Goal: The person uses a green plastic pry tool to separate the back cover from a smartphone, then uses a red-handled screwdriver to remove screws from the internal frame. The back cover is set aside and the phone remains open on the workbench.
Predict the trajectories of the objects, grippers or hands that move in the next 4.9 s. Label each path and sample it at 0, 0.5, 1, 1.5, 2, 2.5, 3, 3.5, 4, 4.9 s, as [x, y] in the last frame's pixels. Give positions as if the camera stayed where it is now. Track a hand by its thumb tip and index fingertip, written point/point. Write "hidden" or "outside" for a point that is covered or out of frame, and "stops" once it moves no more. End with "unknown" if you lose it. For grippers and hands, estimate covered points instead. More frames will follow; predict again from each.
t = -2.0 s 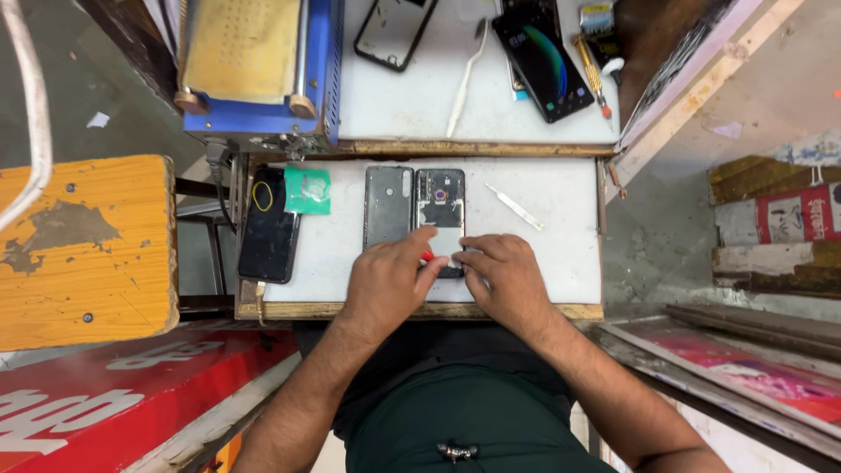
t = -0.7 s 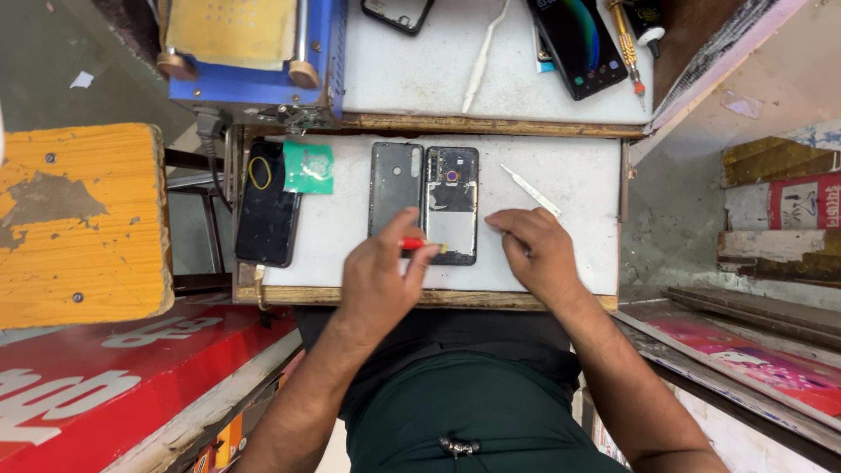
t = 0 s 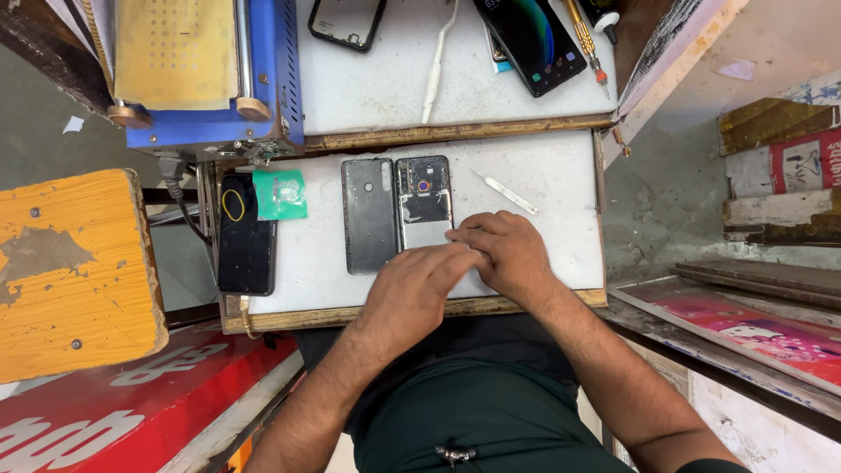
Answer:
red-handled screwdriver: hidden hidden hidden hidden hidden hidden [437, 252] [357, 258] [304, 269] [418, 289]
opened smartphone with exposed internal frame: [424, 213] [424, 213] [424, 213] [424, 213] [424, 213] [424, 213] [424, 213] [424, 213] [429, 205] [447, 241]
left hand: [450, 273]/[466, 251] [457, 263]/[467, 251] [460, 263]/[466, 243] [450, 266]/[470, 249] [449, 264]/[471, 240] [463, 269]/[474, 253] [455, 253]/[438, 226] [378, 254]/[346, 235] [328, 260]/[286, 249] [426, 288]/[410, 264]
right hand: [471, 254]/[451, 236] [468, 251]/[452, 237] [473, 252]/[452, 239] [475, 252]/[455, 234] [474, 257]/[467, 244] [476, 254]/[469, 241] [472, 254]/[463, 246] [433, 267]/[430, 252] [391, 250]/[400, 245] [472, 191]/[448, 180]

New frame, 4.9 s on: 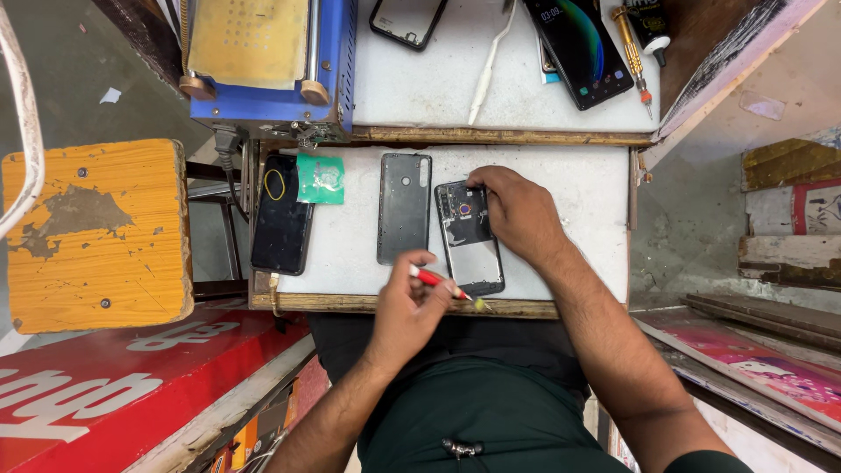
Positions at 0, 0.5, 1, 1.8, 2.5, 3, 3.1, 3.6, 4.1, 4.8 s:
red-handled screwdriver: [436, 281] [414, 222] [423, 216] [446, 213] hidden hidden hidden hidden hidden [423, 210]
left hand: [444, 281]/[431, 257] [428, 223]/[407, 195] [431, 218]/[417, 189] [449, 216]/[445, 187] [448, 212]/[455, 200] [441, 215]/[458, 191] [441, 212]/[438, 192] [448, 210]/[441, 193] [450, 215]/[449, 201] [439, 208]/[422, 185]
right hand: [497, 194]/[475, 181] [508, 250]/[506, 232] [499, 263]/[493, 251] [494, 250]/[490, 238] [485, 238]/[481, 229] stops

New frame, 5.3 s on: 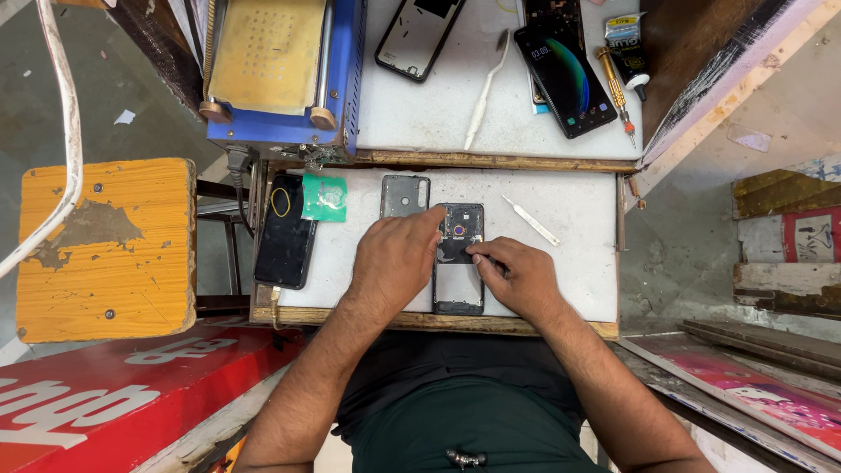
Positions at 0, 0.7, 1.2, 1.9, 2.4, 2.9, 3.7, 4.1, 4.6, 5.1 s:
left hand: [437, 237]/[439, 211] [433, 239]/[441, 212] [441, 233]/[429, 212] [443, 239]/[454, 217] [442, 237]/[446, 215] [448, 232]/[435, 218] [457, 230]/[445, 208] [468, 229]/[459, 194] [472, 238]/[477, 216] [465, 231]/[459, 224]
right hand: [477, 259]/[471, 251] [476, 260]/[471, 253] [476, 260]/[471, 253] [477, 260]/[471, 253] [476, 260]/[471, 253] [478, 260]/[472, 250] [484, 257]/[478, 247] [501, 248]/[494, 238] [496, 248]/[491, 240] [482, 250]/[479, 240]

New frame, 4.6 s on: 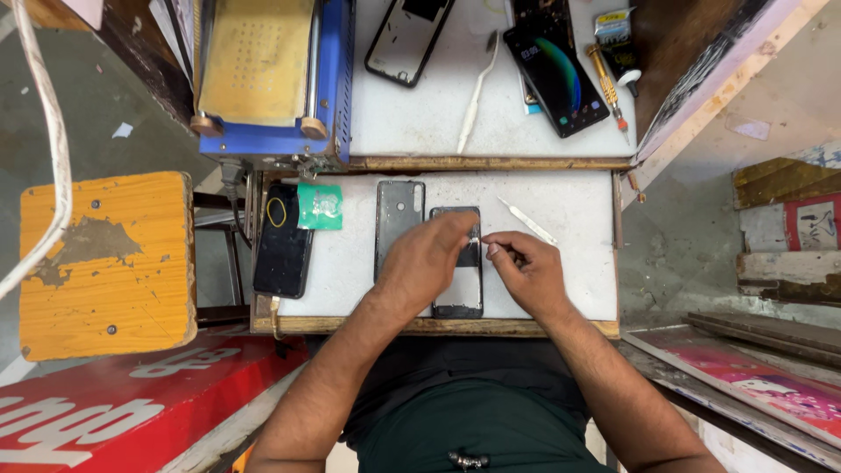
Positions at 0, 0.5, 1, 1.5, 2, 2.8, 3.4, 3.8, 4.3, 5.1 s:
red-handled screwdriver: hidden hidden hidden hidden hidden [445, 229] [435, 233] [433, 238] [356, 256] [345, 271]
left hand: [466, 240]/[471, 218] [459, 233]/[453, 227] [455, 239]/[464, 225] [459, 231]/[457, 218] [457, 229]/[447, 218] [454, 231]/[445, 213] [448, 233]/[435, 212] [450, 238]/[437, 217] [376, 254]/[350, 235] [361, 269]/[333, 246]
right hand: [492, 249]/[487, 240] [478, 251]/[475, 242] [479, 252]/[473, 240] [475, 253]/[468, 242] [471, 253]/[466, 236] [473, 249]/[467, 234] [474, 247]/[470, 234] [472, 256]/[469, 238] [458, 253]/[457, 245] [466, 254]/[470, 248]

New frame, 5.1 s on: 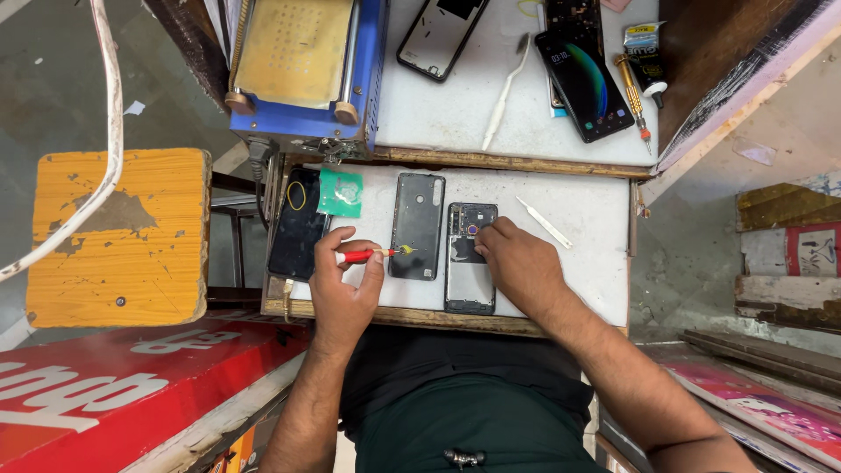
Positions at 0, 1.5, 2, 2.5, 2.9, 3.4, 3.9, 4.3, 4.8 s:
red-handled screwdriver: [361, 256] [414, 240] [466, 231] hidden hidden hidden hidden hidden hidden
left hand: [377, 256]/[352, 231] [428, 247]/[407, 213] [471, 241]/[472, 200] [495, 243]/[517, 219] [501, 240]/[504, 227] [492, 235]/[516, 218] [496, 234]/[512, 214] [507, 237]/[501, 210] [503, 236]/[501, 210]
right hand: [479, 250]/[483, 245] [509, 229]/[509, 225] [512, 228]/[509, 225] [507, 232]/[506, 227] stops

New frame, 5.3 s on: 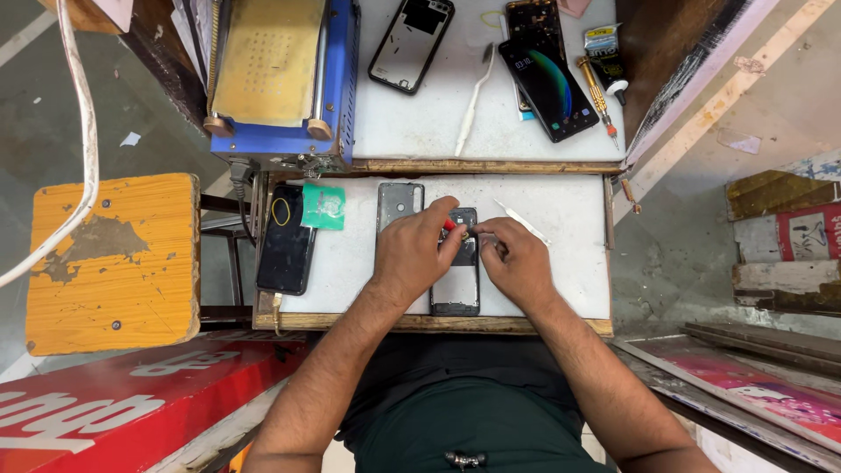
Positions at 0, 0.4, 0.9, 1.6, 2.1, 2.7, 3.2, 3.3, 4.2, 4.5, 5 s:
red-handled screwdriver: [449, 225] hidden hidden hidden [430, 213] hidden hidden hidden hidden hidden [444, 203]
left hand: [461, 229]/[452, 204] [466, 240]/[478, 215] [484, 235]/[476, 212] [475, 241]/[484, 216] [444, 216]/[430, 185] [470, 215]/[475, 186] [474, 209]/[475, 192] [478, 206]/[468, 192] [467, 213]/[479, 183] [466, 212]/[472, 182] [458, 200]/[443, 179]

